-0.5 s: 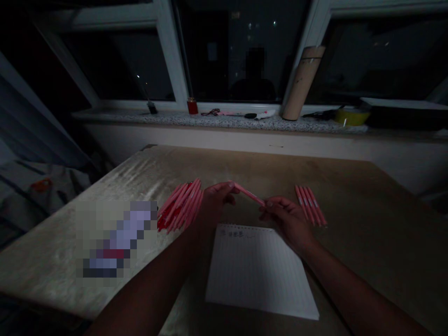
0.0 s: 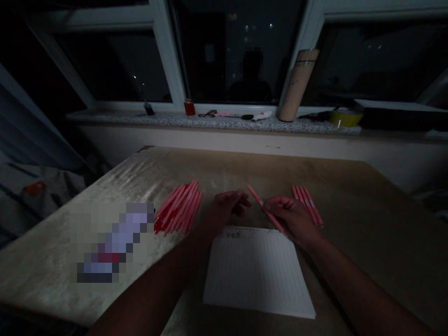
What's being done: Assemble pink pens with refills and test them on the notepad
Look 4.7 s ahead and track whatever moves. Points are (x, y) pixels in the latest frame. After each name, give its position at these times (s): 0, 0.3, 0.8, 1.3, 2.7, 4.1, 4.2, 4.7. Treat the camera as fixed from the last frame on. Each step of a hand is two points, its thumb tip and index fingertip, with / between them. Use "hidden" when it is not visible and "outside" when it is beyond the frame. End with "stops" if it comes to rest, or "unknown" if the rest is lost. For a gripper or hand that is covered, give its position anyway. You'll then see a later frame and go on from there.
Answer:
pink pen: (266, 209) (288, 199) (321, 199) (317, 204) (317, 204) (321, 207) stops
left hand: (242, 192)/(248, 199) (250, 202)/(251, 208) (255, 221)/(254, 213) (256, 220)/(254, 210) (251, 220)/(252, 212) (206, 195)/(202, 199) (199, 193)/(193, 197) (202, 196)/(192, 197)
right hand: (266, 206)/(267, 207) (287, 195)/(289, 197) (317, 199)/(319, 198) (316, 203)/(317, 204) (313, 193)/(315, 200) (256, 222)/(261, 229) stops

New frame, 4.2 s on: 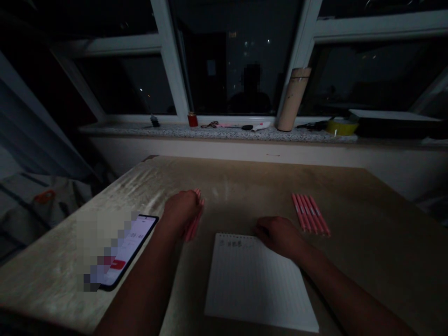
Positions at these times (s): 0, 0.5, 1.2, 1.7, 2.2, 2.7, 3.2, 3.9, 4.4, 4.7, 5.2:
pink pen: hidden hidden (199, 216) (202, 217) (235, 214) (239, 206) (255, 203) stops
left hand: (202, 201)/(196, 205) (205, 204)/(195, 205) (205, 202)/(199, 202) (209, 203)/(203, 208) (234, 200)/(227, 199) (229, 195)/(225, 195) (236, 201)/(236, 204) (233, 200)/(234, 203) (234, 200)/(234, 206) stops
right hand: (258, 230)/(262, 236) (259, 230)/(262, 237) (258, 230)/(261, 236) (258, 229)/(260, 235) (256, 227)/(255, 232) (259, 221)/(258, 226) (277, 201)/(273, 207) (275, 202)/(273, 212) (273, 203)/(269, 209) stops

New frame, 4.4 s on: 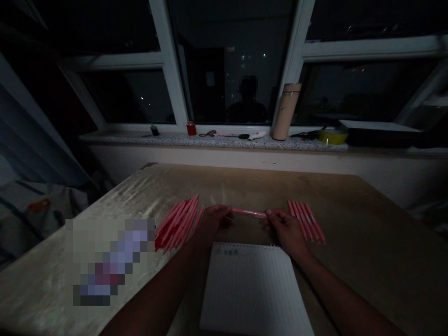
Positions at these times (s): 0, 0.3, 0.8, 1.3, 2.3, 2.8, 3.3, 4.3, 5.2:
pink pen: (249, 213) (249, 213) (250, 213) (250, 213) (252, 210) (257, 212) stops
left hand: (231, 207)/(231, 214) (231, 206)/(231, 215) (231, 206)/(230, 217) (231, 206)/(230, 217) (233, 207)/(231, 219) (238, 215)/(238, 215) (239, 215)/(238, 219) (236, 210)/(235, 223) (236, 209)/(234, 223)
right hand: (269, 211)/(265, 217) (269, 211)/(266, 215) (269, 212)/(266, 214) (269, 212)/(267, 215) (273, 209)/(270, 209) (279, 205)/(268, 206) (281, 203)/(270, 207) (278, 205)/(273, 210) (279, 206)/(271, 208)

